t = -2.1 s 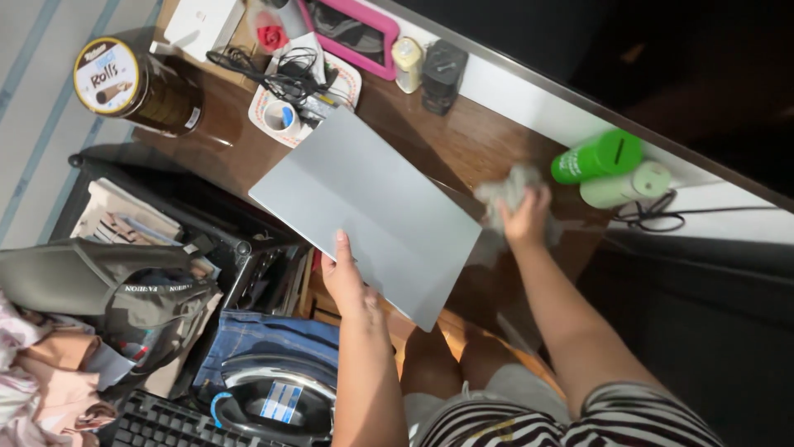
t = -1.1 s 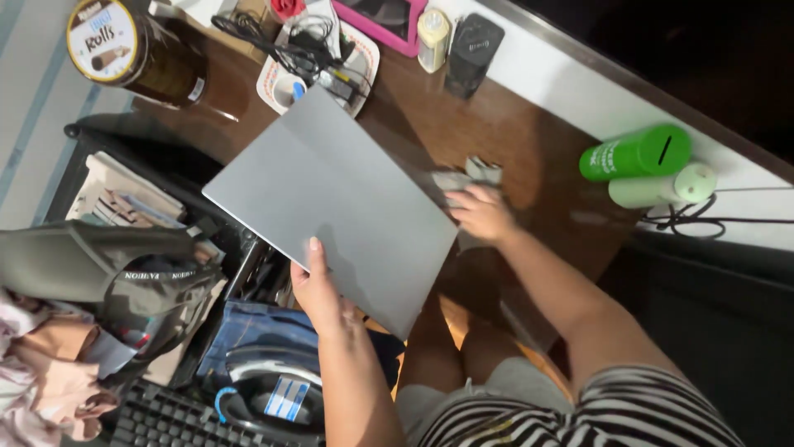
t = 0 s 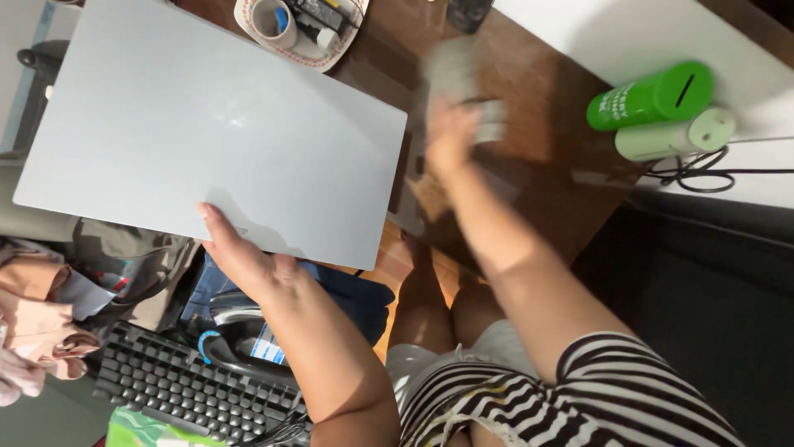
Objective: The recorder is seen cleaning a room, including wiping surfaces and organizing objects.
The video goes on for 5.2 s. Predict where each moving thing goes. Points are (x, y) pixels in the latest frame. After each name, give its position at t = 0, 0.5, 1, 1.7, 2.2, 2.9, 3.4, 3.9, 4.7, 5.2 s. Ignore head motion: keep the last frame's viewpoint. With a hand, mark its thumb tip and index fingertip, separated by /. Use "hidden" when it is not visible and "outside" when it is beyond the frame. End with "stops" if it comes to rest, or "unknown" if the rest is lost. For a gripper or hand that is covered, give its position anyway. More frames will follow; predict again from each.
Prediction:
silver laptop: (217, 130) (238, 131) (268, 144) (225, 148) (156, 129) (238, 150) (244, 167) (311, 145) (441, 168) (485, 164)
grey cleaning cloth: (459, 89) (537, 179) (530, 94) (452, 185) (399, 33) (490, 243) (406, 81) (466, 204) (569, 243) (634, 220)
left hand: (202, 210)/(203, 196) (224, 205)/(225, 191) (251, 203)/(252, 191) (216, 207)/(218, 195) (168, 204)/(172, 193) (222, 199)/(222, 185) (234, 215)/(236, 205) (282, 194)/(287, 181) (402, 192)/(403, 183) (445, 187)/(441, 177)
right hand: (454, 116)/(453, 118) (522, 205)/(528, 177) (524, 117)/(541, 82) (445, 214)/(433, 195) (380, 74)/(372, 49) (496, 273)/(475, 264) (410, 107)/(394, 91) (446, 237)/(440, 229) (558, 266)/(575, 242) (617, 242)/(638, 220)

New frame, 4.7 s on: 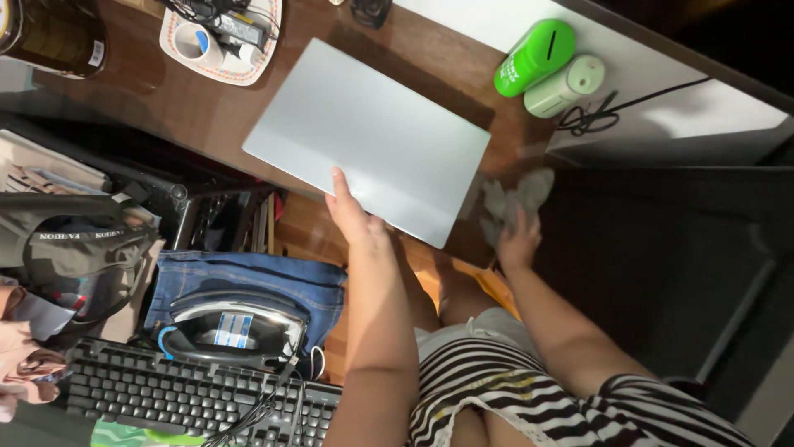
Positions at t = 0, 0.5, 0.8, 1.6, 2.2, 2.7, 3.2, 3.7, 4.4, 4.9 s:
silver laptop: (368, 142) (411, 135) (409, 129) (435, 144) (429, 137) (422, 137) (428, 138) (423, 147) stops
grey cleaning cloth: (515, 202) (562, 167) (527, 173) (595, 207) (568, 206) (516, 151) (407, 117) outside (396, 9) (403, 21)
black bottle: (370, 11) (370, 11) (370, 11) (370, 11) (370, 11) (370, 11) (370, 11) outside outside (224, 30)
left hand: (336, 168)/(339, 162) (379, 160)/(377, 155) (377, 154)/(378, 146) (402, 174)/(402, 167) (396, 166)/(395, 160) (398, 165)/(397, 182) (399, 168)/(400, 198) outside (357, 1)/outside (251, 44)/(194, 25)
right hand: (510, 226)/(519, 200) (553, 191)/(565, 167) (476, 193)/(475, 175) (613, 217)/(609, 196) (594, 211)/(588, 184) (545, 161)/(542, 128) (425, 118)/(415, 91) (424, 0)/outside (415, 34)/(400, 9) (402, 38)/(389, 14)

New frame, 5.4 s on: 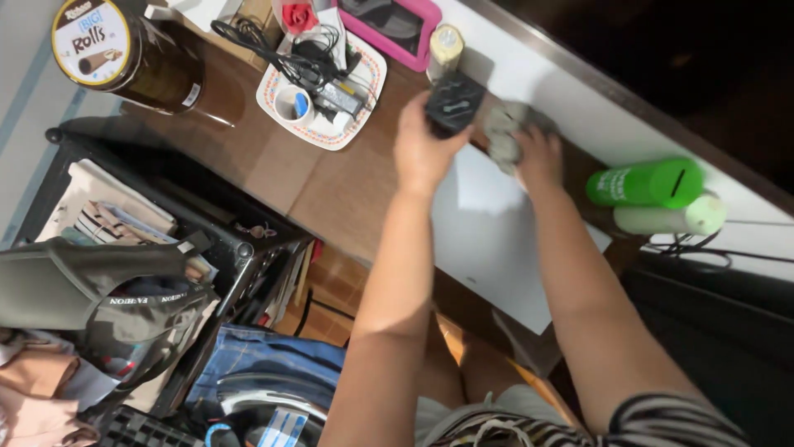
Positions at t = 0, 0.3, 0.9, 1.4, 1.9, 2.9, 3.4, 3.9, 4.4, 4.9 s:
grey cleaning cloth: (511, 132) (553, 152) (482, 176) (439, 120) (395, 122) (423, 228) (438, 287) (507, 176) (494, 150) (642, 248)
black bottle: (452, 106) (511, 101) (508, 102) (508, 102) (508, 102) (508, 102) (508, 102) (517, 92) (499, 71) (491, 87)
small pale yellow bottle: (444, 51) (444, 51) (454, 48) (404, 89) (328, 135) (413, 94) (465, 71) stops
left hand: (468, 128)/(429, 91) (523, 124)/(490, 86) (455, 57)/(448, 24) (405, 100)/(390, 65) (322, 145)/(317, 114) (415, 105)/(411, 70) (465, 84)/(465, 48) (518, 103)/(497, 59) (509, 91)/(490, 50) (654, 202)/(649, 156)
right hand: (516, 158)/(515, 130) (550, 183)/(554, 156) (494, 186)/(505, 154) (457, 134)/(456, 105) (391, 149)/(382, 126) (371, 278)/(362, 258) (441, 295)/(428, 277) (500, 151)/(521, 107) (502, 159)/(515, 126) (666, 223)/(727, 221)

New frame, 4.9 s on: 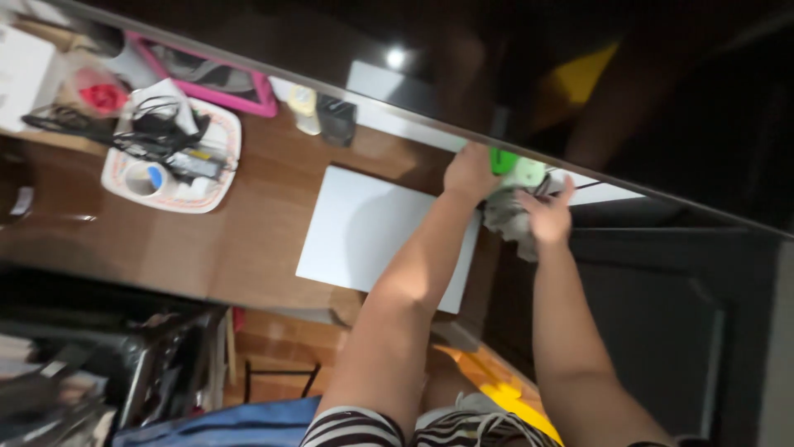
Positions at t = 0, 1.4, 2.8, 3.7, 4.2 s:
grey cleaning cloth: (512, 217) (361, 240) (259, 221) (255, 183) (134, 135)
bright green bottle: (501, 160) (377, 146) stops
patterned plate with cables and cup: (171, 155) (171, 155) (185, 160) (145, 247) (93, 264)
left hand: (505, 178)/(486, 142) (260, 228)/(249, 218) (205, 205)/(202, 205) (173, 299)/(158, 304) (138, 324)/(129, 328)
right hand: (520, 192)/(561, 175) (365, 225)/(363, 206) (262, 253)/(251, 227) (263, 213)/(249, 186) (151, 176)/(129, 153)

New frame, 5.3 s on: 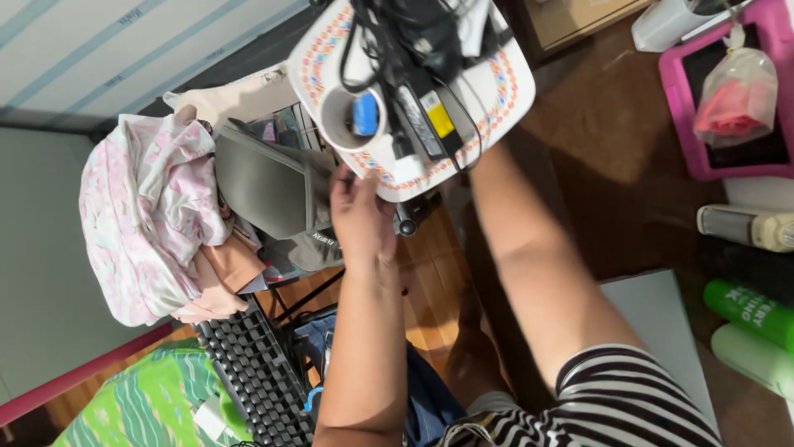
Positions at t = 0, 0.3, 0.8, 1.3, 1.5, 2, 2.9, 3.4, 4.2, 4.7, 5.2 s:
grey cleaning cloth: (504, 137) (478, 154) (601, 86) (536, 222) (627, 154) (480, 288) (485, 287) (505, 288) (505, 288) (486, 276) (515, 106)
patterned plate with cables and cup: (412, 87) (395, 79) (422, 101) (481, 141) (490, 148) (481, 138) (425, 24) (436, 15) (405, 0) outside outside
left hand: (370, 173)/(356, 161) (361, 163)/(343, 146) (374, 172)/(360, 158) (423, 182)/(414, 172) (437, 186)/(427, 175) (440, 177)/(427, 168) (392, 89)/(379, 77) (397, 82)/(386, 69) (373, 85)/(358, 73) (413, 53)/(411, 43) (405, 79)/(399, 69)
right hand: (426, 182)/(421, 148) (450, 189)/(442, 159) (558, 104)/(581, 82) (540, 241)/(523, 222) (609, 199)/(611, 166) (488, 326)/(476, 313) (507, 298)/(493, 276) (496, 156)/(505, 126) (482, 52)/(496, 10) (513, 292)/(488, 280) (478, 113)/(491, 87)

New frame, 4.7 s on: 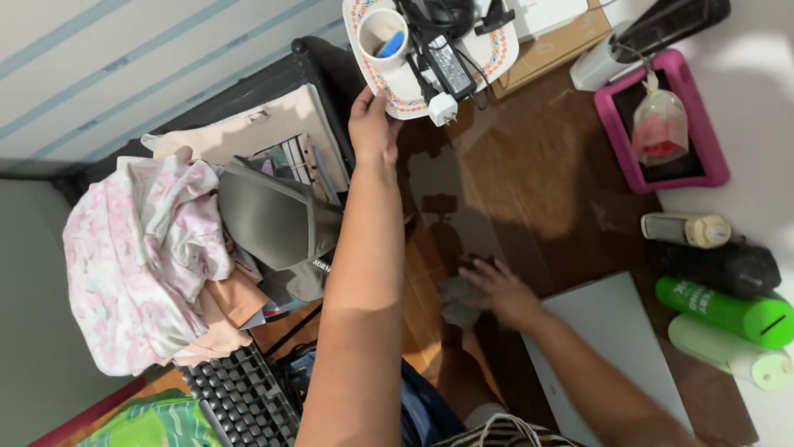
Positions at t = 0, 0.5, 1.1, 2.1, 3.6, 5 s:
grey cleaning cloth: (464, 296) (475, 139) (574, 208) (576, 210) (541, 172) (551, 145)
patterned plate with cables and cup: (431, 43) (445, 50) stops
tablet in pink case: (663, 123) (663, 123) (663, 123) (520, 212) (473, 192) (425, 195)
left hand: (384, 96)/(381, 87) (379, 118)/(372, 110) (471, 204)/(466, 195) (489, 205)/(479, 161) (446, 196)/(432, 177) (396, 203)/(377, 192)
right hand: (490, 308)/(466, 299) (444, 147)/(453, 124) (544, 224)/(557, 204) (560, 222)/(573, 201) (534, 196)/(543, 179) (562, 176)/(553, 164)

